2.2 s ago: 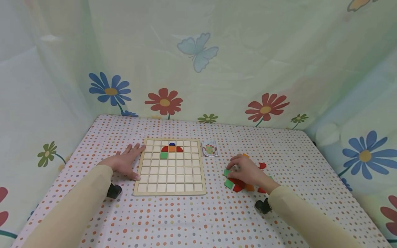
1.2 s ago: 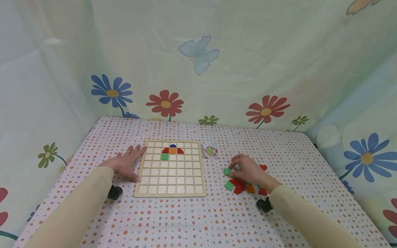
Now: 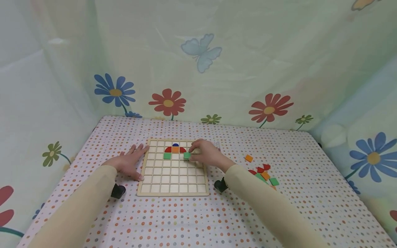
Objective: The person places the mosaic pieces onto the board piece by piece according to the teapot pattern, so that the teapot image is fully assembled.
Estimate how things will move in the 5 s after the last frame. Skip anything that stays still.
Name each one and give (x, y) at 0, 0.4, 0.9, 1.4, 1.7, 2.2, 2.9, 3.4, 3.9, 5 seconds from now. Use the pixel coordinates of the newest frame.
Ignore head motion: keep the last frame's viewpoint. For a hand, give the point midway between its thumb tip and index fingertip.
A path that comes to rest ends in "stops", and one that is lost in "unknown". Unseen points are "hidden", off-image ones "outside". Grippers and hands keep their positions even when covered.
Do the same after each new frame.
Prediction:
green square tile: (187, 156) (178, 155) stops
right hand: (198, 157) (189, 157) (187, 157) (186, 156) (186, 156) (192, 153) (242, 156) (272, 169) (285, 182) (283, 179)

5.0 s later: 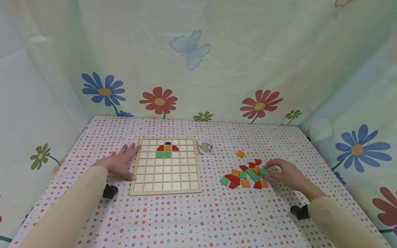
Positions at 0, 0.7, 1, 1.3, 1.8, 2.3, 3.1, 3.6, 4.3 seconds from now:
green square tile: (263, 172) (223, 162) (209, 157) (197, 154) (182, 154) (177, 154) stops
right hand: (273, 173) (234, 162) (220, 157) (208, 153) (193, 154) (188, 155) stops

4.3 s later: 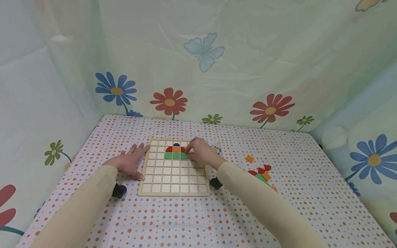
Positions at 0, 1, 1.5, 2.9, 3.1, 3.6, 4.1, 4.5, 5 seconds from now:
right hand: (195, 155) (242, 157) (261, 171) (276, 186) (276, 185) (275, 184) (277, 175) stops

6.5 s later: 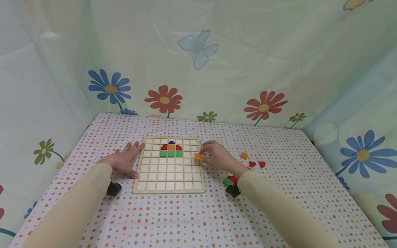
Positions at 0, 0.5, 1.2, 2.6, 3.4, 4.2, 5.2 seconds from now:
orange square tile: (198, 156) (175, 157) (164, 160) stops
right hand: (209, 158) (186, 158) (175, 162) (174, 161) (175, 158) (235, 155) (267, 181)

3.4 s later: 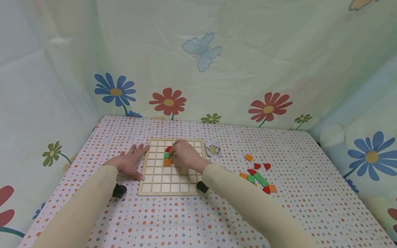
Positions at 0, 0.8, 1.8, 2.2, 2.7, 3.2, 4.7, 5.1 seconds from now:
green square tile: (264, 183) (264, 183) (264, 183) (266, 182) (266, 182) (260, 177) (179, 160) (177, 161)
red quarter-circle tile: (267, 190) (267, 190) (267, 190) (273, 192) stops
right hand: (179, 159) (240, 157) (272, 183) (275, 184) (277, 184) (270, 180) (189, 162) (187, 162)

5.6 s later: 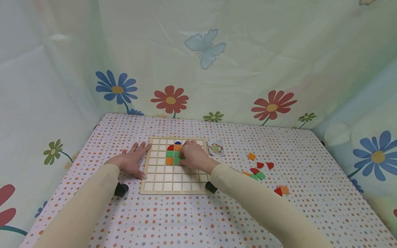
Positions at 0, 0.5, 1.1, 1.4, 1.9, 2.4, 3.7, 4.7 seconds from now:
orange square tile: (246, 176) (246, 176) (246, 176) (246, 176) (246, 176) (246, 175) (218, 162) (186, 161)
right hand: (188, 162) (188, 162) (211, 154) (236, 157) (257, 174) (257, 178) (230, 165) (198, 163)

